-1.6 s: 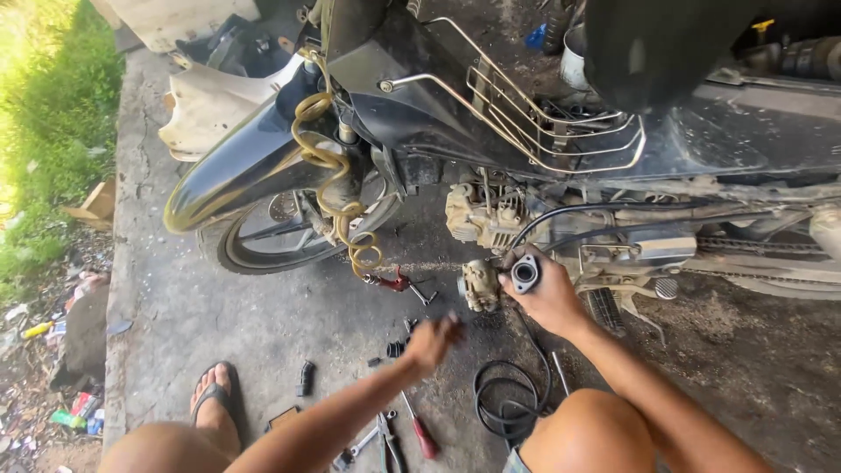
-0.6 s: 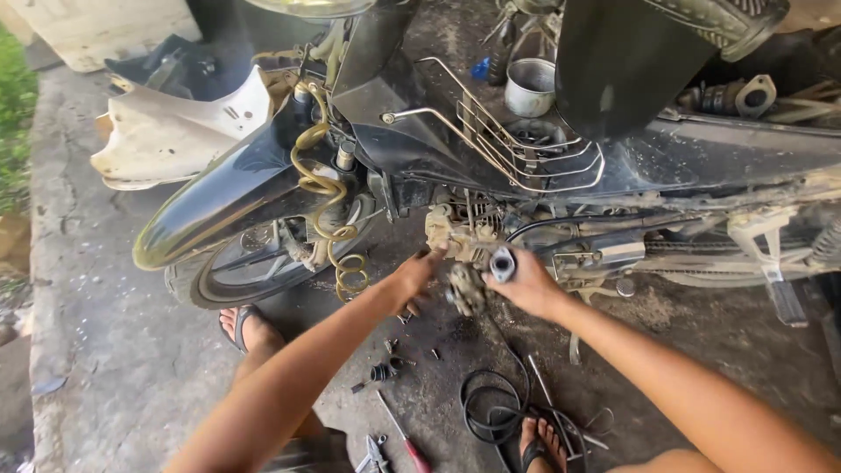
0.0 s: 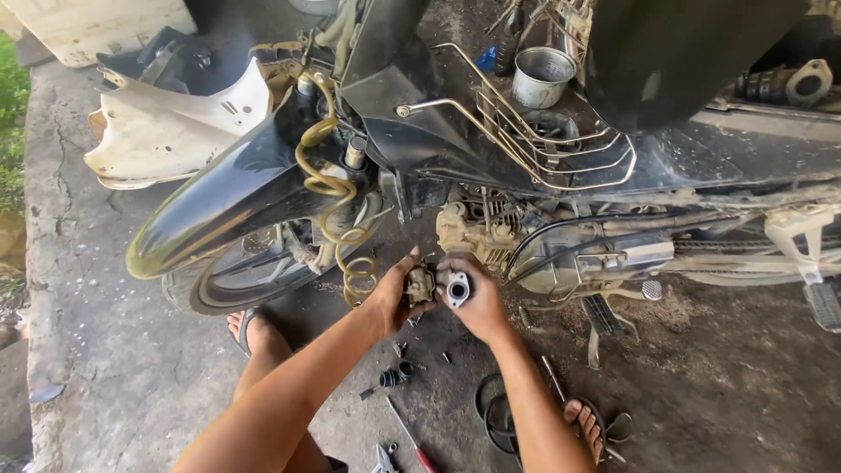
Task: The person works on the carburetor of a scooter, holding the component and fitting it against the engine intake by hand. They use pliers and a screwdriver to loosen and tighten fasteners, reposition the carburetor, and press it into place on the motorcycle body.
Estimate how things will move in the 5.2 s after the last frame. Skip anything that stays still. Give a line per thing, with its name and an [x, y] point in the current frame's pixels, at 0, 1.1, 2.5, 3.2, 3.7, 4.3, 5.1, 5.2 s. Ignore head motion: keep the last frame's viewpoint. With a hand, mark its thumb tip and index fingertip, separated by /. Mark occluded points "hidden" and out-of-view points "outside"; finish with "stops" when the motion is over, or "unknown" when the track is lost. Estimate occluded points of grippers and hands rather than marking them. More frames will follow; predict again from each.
carburetor with intake pipe: [430, 285] [433, 297] [442, 281] [446, 307] [454, 309] [457, 301] [467, 282] [469, 282]
short black rubber hose: hidden hidden [489, 219] [468, 231] [464, 232] [465, 230] [465, 220] [465, 218]
left hand: [418, 249]/[433, 270] [425, 269]/[430, 273] [422, 259]/[433, 261] [434, 281]/[451, 280] [434, 276]/[451, 277] [434, 267]/[457, 271] [435, 263]/[437, 259] [438, 262]/[442, 262]
right hand: [438, 295]/[440, 267] [460, 283]/[455, 280] [512, 223]/[525, 211] [470, 267]/[468, 253] [460, 268]/[466, 252] [466, 255]/[465, 245] [458, 252]/[469, 247] [459, 252]/[469, 246]

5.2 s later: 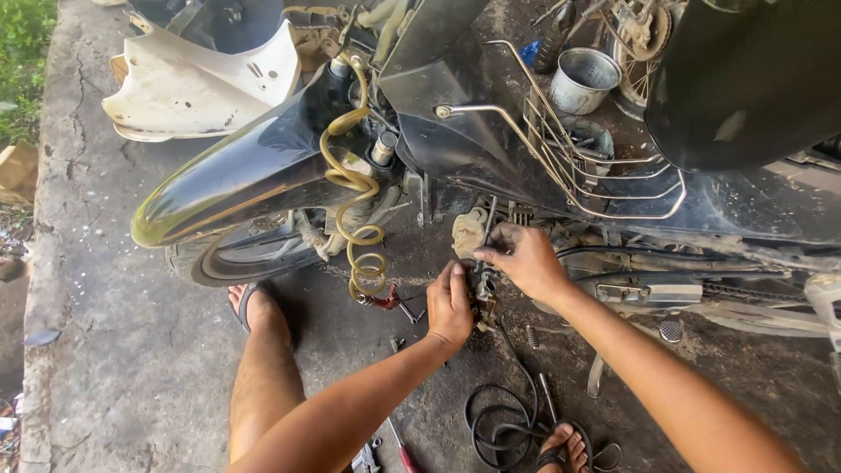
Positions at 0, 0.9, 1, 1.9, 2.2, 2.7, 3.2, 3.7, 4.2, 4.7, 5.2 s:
carburetor with intake pipe: [485, 289] [479, 278] [478, 277] [481, 276] [482, 275] [480, 273] [478, 272] [478, 272] [474, 264] [478, 263] [471, 266]
left hand: [454, 264]/[459, 263] [446, 257]/[461, 253] [445, 258]/[458, 253] [448, 255]/[459, 251] [449, 253]/[462, 251] [447, 253]/[462, 250] [448, 253]/[454, 248] [446, 254]/[454, 246] [443, 247]/[447, 239] [447, 247]/[454, 242] [471, 258]/[459, 246]
right hand: [478, 257]/[490, 251] [470, 259]/[483, 253] [468, 256]/[478, 246] [461, 250]/[475, 242] [466, 250]/[472, 236] [470, 251]/[467, 236] [471, 257]/[474, 246] [471, 256]/[476, 245] stops

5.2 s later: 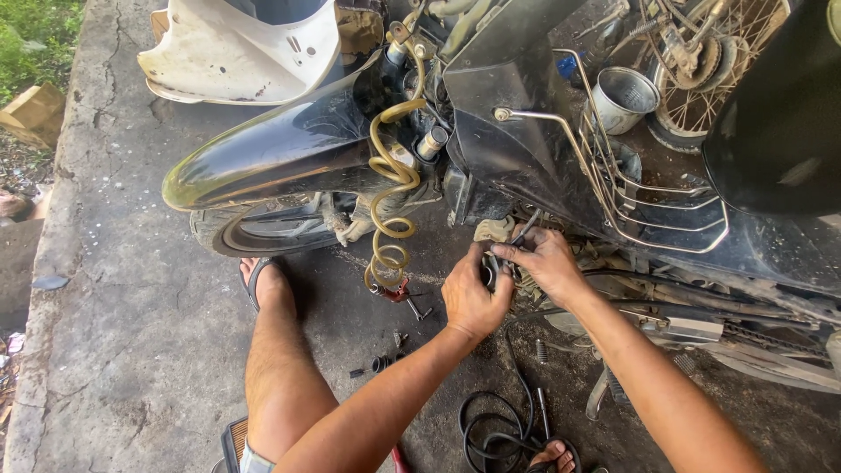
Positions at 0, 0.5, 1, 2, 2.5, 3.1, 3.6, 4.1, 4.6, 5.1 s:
left hand: [500, 264]/[486, 249] [488, 254]/[478, 245] [490, 258]/[475, 247] [469, 257]/[470, 238] [476, 258]/[474, 236] stops
right hand: [497, 255]/[502, 248] [515, 246]/[526, 233] [507, 254]/[486, 225] [505, 248]/[496, 237] [510, 254]/[499, 236] [512, 261]/[499, 238] [514, 250]/[501, 237] [510, 258]/[503, 235] stops

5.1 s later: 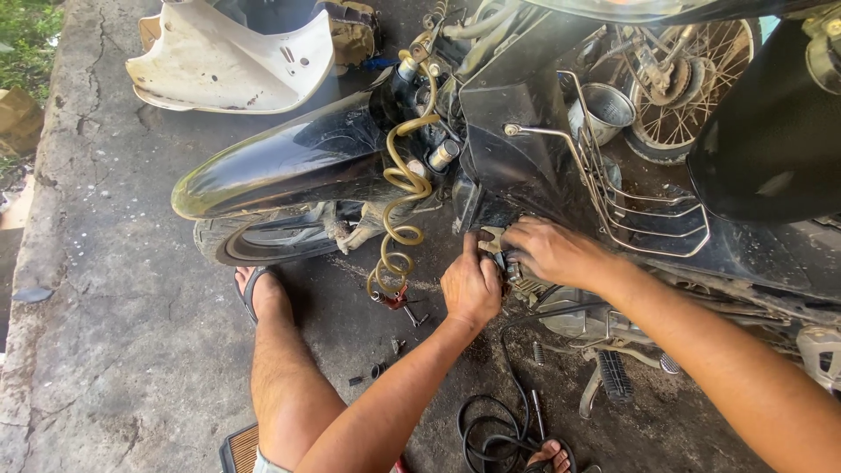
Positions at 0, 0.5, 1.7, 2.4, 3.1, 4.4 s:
left hand: [485, 258]/[482, 239] [485, 260]/[480, 241] [480, 257]/[481, 239] [480, 256]/[483, 237] [481, 259]/[482, 239] [483, 243]/[474, 268]
right hand: [513, 264]/[503, 238] [517, 261]/[501, 239] [515, 258]/[503, 239] [508, 260]/[500, 238] [512, 267]/[502, 242] [376, 448]/[384, 450]

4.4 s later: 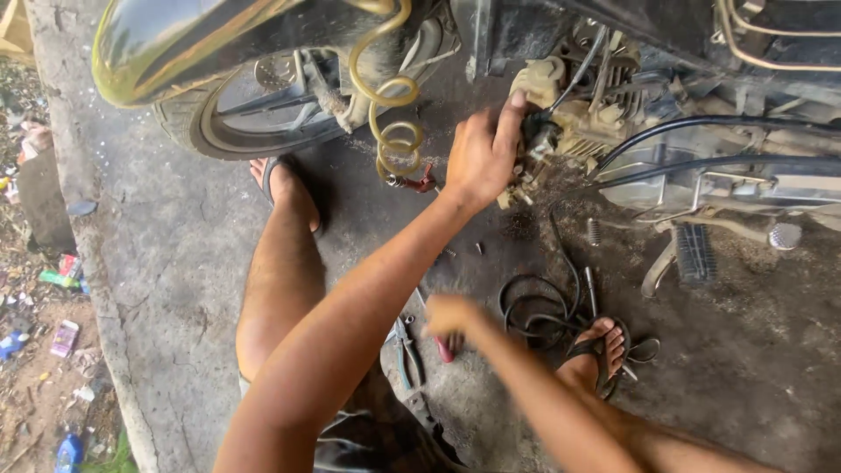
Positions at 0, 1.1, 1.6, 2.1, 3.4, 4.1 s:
carburetor with intake pipe: [532, 147] [557, 164] [556, 161] [577, 175] [588, 164] [541, 142]
green-handled pliers: [406, 349] [506, 329] [516, 229] [542, 212] [538, 200] [464, 290]
left hand: [521, 103]/[512, 141] [558, 206]/[561, 138] [554, 194]/[544, 130] [572, 212]/[590, 151] [562, 205]/[574, 147] [533, 187]/[539, 136]
right hand: [420, 338]/[429, 338] [538, 386]/[513, 356] [505, 244]/[483, 231] [533, 231]/[514, 221] [540, 199]/[526, 213] [456, 295]/[463, 301]

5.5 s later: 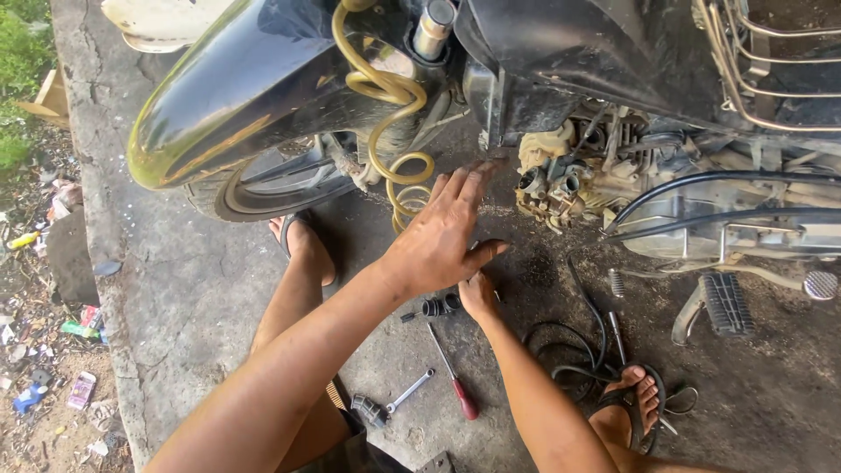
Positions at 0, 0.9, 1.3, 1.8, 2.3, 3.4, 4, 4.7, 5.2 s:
small metal fuel valve: hidden [471, 236] [502, 227] [537, 222] [589, 220] [576, 214] [572, 209] [567, 206] [571, 201]
left hand: [498, 252]/[492, 162] [458, 272]/[474, 237] [496, 265]/[513, 235] [548, 251]/[558, 214] [600, 153]/[596, 111] [604, 198]/[606, 125] [606, 156]/[602, 132] [604, 176]/[606, 137] [608, 173]/[605, 141]
right hand: [461, 277]/[466, 262] [469, 262]/[469, 244] [519, 254]/[529, 229] [569, 245]/[558, 219] [648, 227]/[618, 220] [638, 227]/[609, 217] [640, 217]/[610, 211] [633, 215]/[598, 199] [640, 204]/[614, 198]

